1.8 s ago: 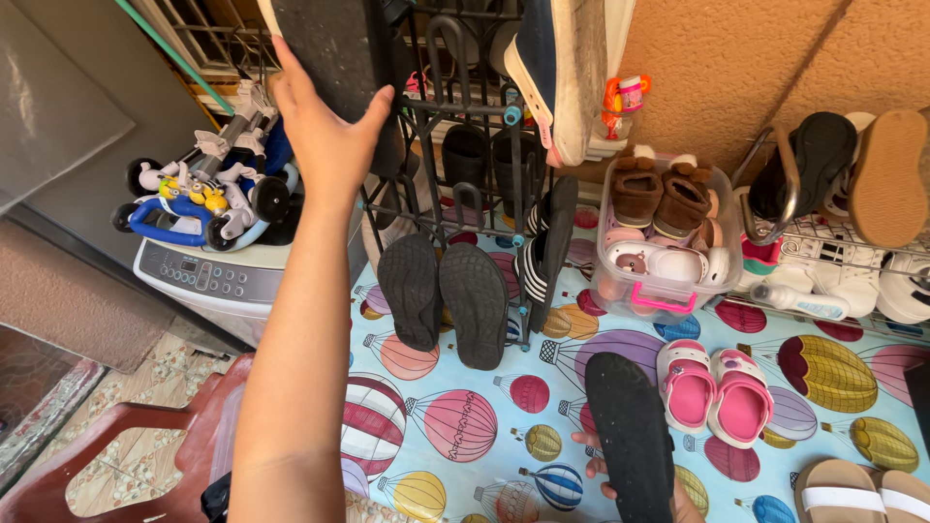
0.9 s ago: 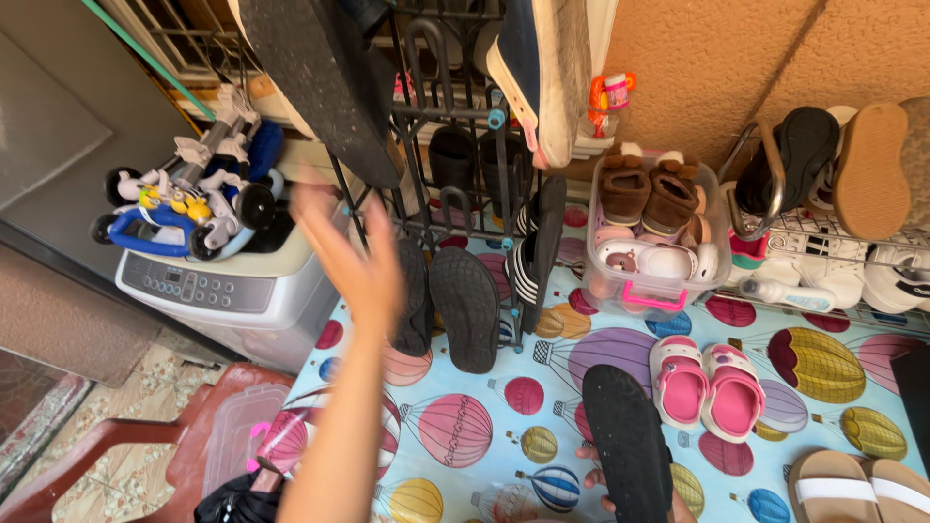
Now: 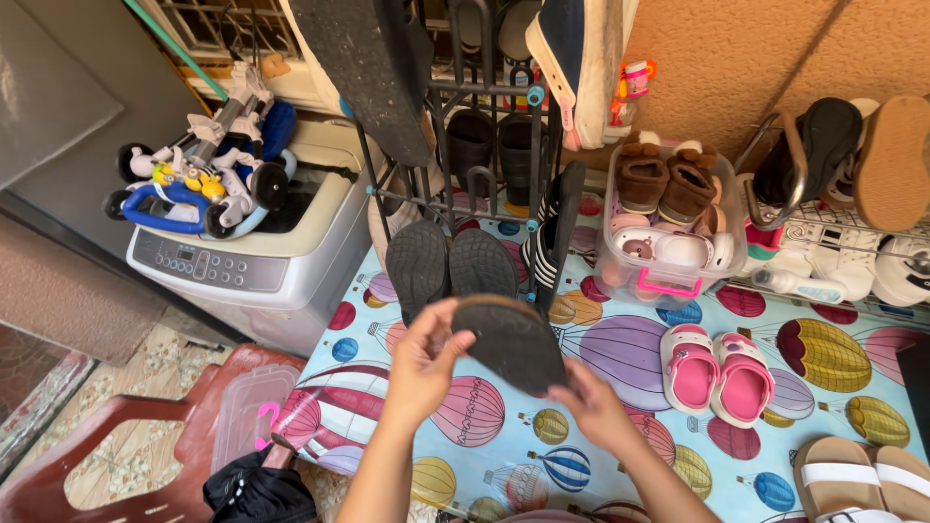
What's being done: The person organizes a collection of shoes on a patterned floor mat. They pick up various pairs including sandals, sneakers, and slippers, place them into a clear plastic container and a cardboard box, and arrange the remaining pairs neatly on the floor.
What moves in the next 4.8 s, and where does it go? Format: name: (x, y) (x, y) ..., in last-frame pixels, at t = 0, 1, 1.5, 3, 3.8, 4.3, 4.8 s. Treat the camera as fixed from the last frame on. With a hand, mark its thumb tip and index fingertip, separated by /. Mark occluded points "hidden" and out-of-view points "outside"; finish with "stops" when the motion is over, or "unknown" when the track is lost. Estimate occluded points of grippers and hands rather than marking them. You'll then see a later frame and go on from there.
black-soled sandal: (509, 343) (494, 65) (497, 82) (497, 82) (497, 82) (497, 82) hidden
left hand: (467, 334)/(460, 299) (388, 333)/(349, 290) (396, 240)/(376, 214) (409, 213)/(406, 214) (404, 208)/(404, 206) (419, 271)/(404, 251) (603, 442)/(572, 393)
right hand: (550, 393)/(548, 363) (507, 170)/(512, 139) (560, 267)/(570, 250) (556, 255)/(559, 256) (544, 257)/(552, 257) (612, 430)/(615, 424) (768, 506)/(772, 504)

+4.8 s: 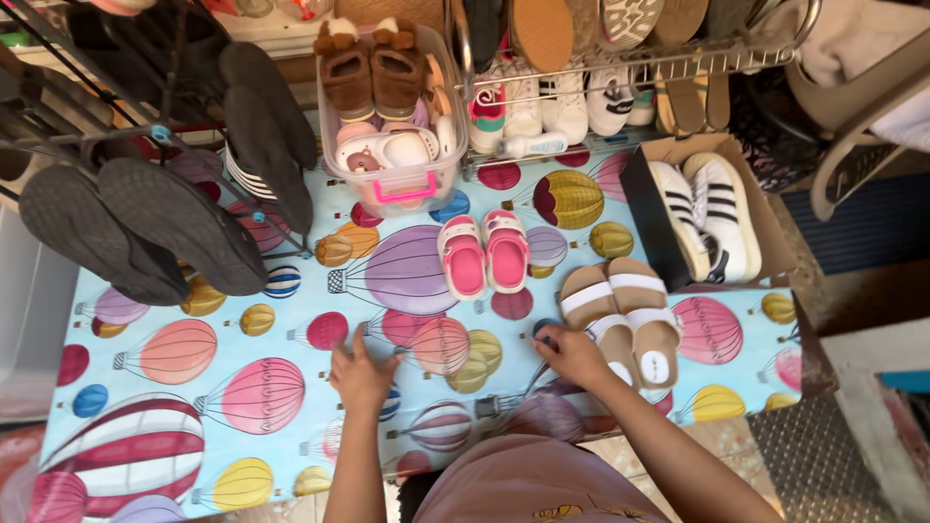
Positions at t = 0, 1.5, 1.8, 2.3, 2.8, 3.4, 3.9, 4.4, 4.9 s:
pair of pink and white clogs: (484, 254) (395, 259) (386, 258) (384, 259) (386, 259) (384, 257) (394, 256) stops
pair of white-strap tan sandals: (620, 321) (620, 321) (620, 321) (633, 317) (611, 314) (601, 211) stops
cardboard shoebox with striped white sneakers: (705, 215) (705, 215) (705, 215) (705, 215) (705, 215) (705, 215) (709, 226) (703, 236) (717, 351)
left hand: (402, 359)/(357, 329) (415, 274)/(404, 254) (403, 276)/(392, 255) (401, 279)/(389, 257) (403, 280)/(390, 260) (400, 279)/(388, 258) (490, 311)/(482, 284) (680, 269)/(648, 247) (655, 376)/(633, 338)
right hand: (534, 345)/(540, 341) (541, 351)/(540, 344) (546, 353)/(546, 347) (640, 351)/(662, 343) (615, 328)/(631, 335) (598, 213)/(611, 221) (782, 222)/(794, 221) (768, 272)/(772, 271) (752, 398)/(765, 394)

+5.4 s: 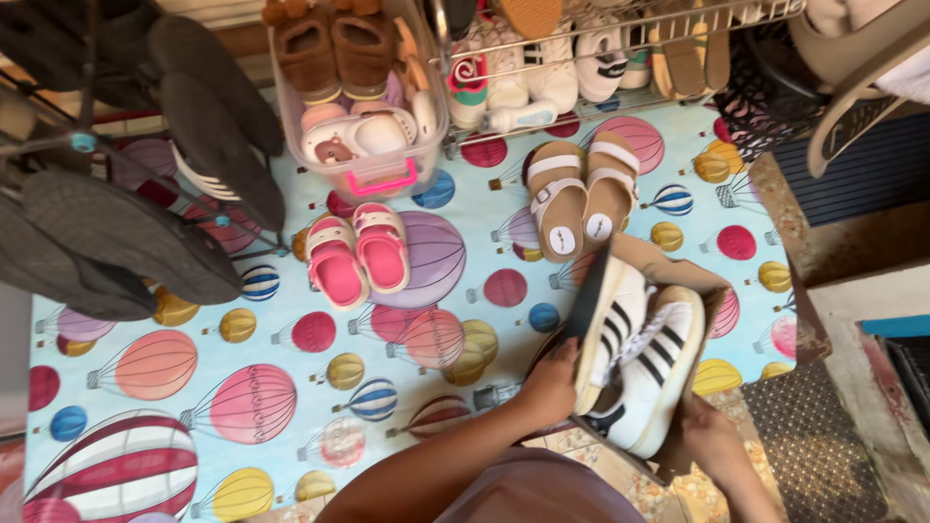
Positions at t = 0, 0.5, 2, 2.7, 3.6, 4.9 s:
cardboard shoebox with striped white sneakers: (642, 356) (491, 290) (437, 248) (449, 254) (440, 249) (436, 250)
pair of brown furry slippers: (334, 46) (334, 46) (334, 46) (314, 30) (332, 377) (339, 371)
left hand: (566, 381)/(569, 336) (436, 365)/(430, 317) (431, 344)/(388, 295) (349, 77)/(332, 43) (354, 434)/(351, 417) (403, 290)/(396, 283)
right hand: (688, 421)/(682, 392) (573, 322)/(562, 301) (516, 322)/(501, 273) (516, 336)/(502, 289) (500, 328)/(493, 286) (496, 315)/(494, 269)

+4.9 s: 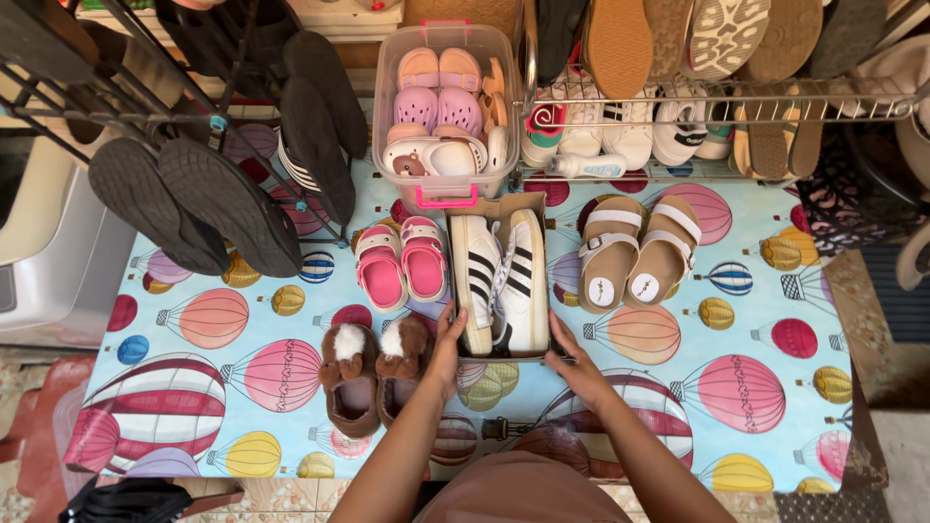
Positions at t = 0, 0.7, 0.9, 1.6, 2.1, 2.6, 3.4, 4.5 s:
cardboard shoebox with striped white sneakers: (500, 280) (514, 294) (521, 333) (449, 46) (454, 47) (459, 43) (469, 185) (521, 323)
left hand: (462, 310)/(455, 302) (484, 341)/(461, 319) (484, 391)/(458, 349) (390, 89)/(377, 68) (400, 85)/(400, 69) (404, 76)/(417, 82) (420, 262)/(397, 210) (424, 259)/(425, 245)
right hand: (543, 357)/(551, 312) (580, 335)/(581, 333) (588, 394)/(584, 380) (524, 103)/(508, 112) (513, 89)/(518, 81) (520, 87)/(521, 73) (563, 289)/(570, 252) (563, 269)/(571, 246)

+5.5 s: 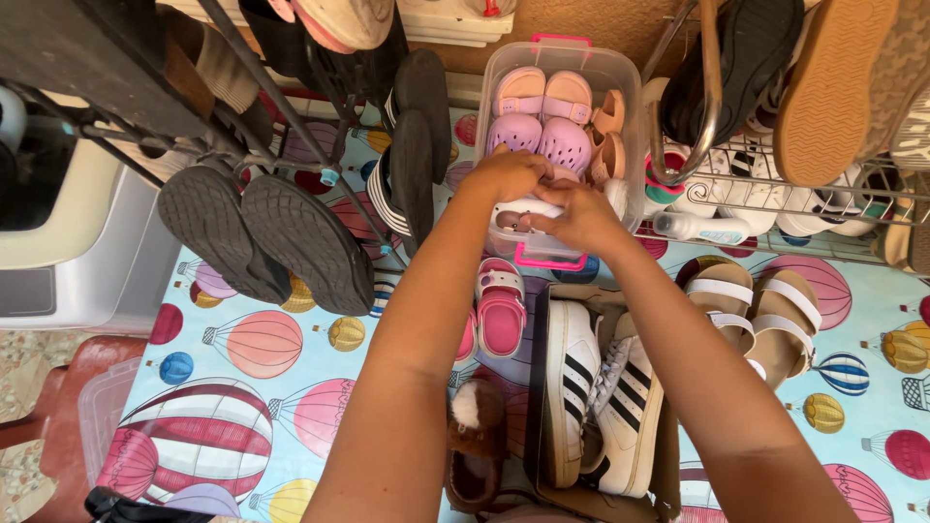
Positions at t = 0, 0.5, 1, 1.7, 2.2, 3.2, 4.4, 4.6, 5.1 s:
white clog with bear charm: (526, 215) (535, 212) (536, 215) (538, 217) (542, 222) (555, 136) (540, 86) (549, 89) (567, 93)
left hand: (536, 176)/(545, 181) (515, 210)/(528, 180) (507, 227)/(511, 190) (518, 224)/(517, 194) (531, 223)/(524, 214) (495, 168)/(502, 142) (527, 213)/(520, 171) (525, 209)/(524, 169) (552, 254)/(539, 204)
right hand: (526, 225)/(535, 189) (542, 235)/(535, 190) (578, 246)/(560, 195) (565, 238)/(558, 210) (569, 240)/(553, 212) (574, 163)/(579, 127) (515, 115)/(530, 75) (525, 140)/(539, 88) (596, 299)/(610, 269)

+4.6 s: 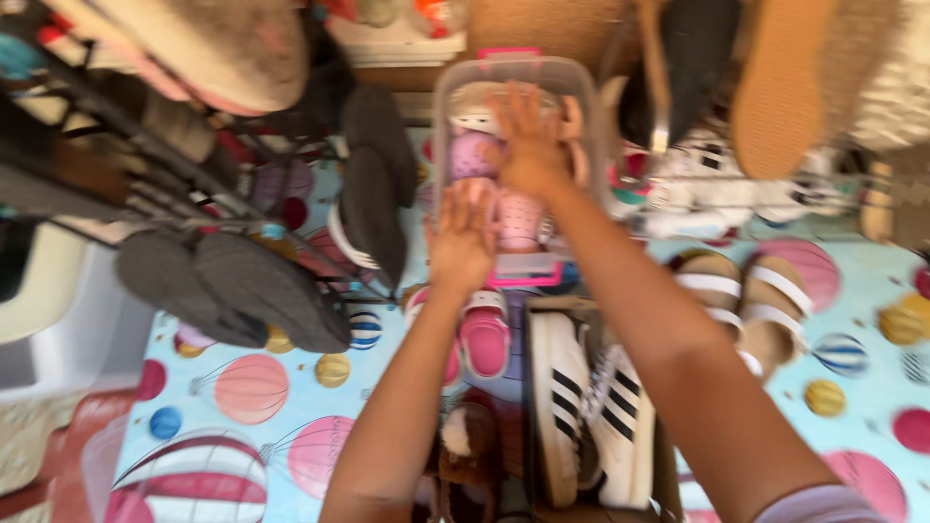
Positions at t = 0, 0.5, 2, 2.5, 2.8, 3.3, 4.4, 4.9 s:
pair of white-strap tan sandals: (741, 312) (741, 312) (730, 327) (709, 413) (723, 437) (707, 434) (710, 441) (710, 441)
left hand: (492, 226)/(486, 187) (523, 270)/(503, 222) (572, 437)/(552, 392) (569, 436)/(550, 392) (565, 437)/(547, 395) (570, 439)/(551, 397) outside/(576, 479) outside/(572, 476)
right hand: (484, 157)/(492, 104) (573, 309)/(583, 277) (719, 324)/(736, 309) (701, 415)/(718, 402) (683, 434)/(715, 393) (685, 433)/(701, 416) (638, 489)/(643, 446) (639, 488)/(641, 446)

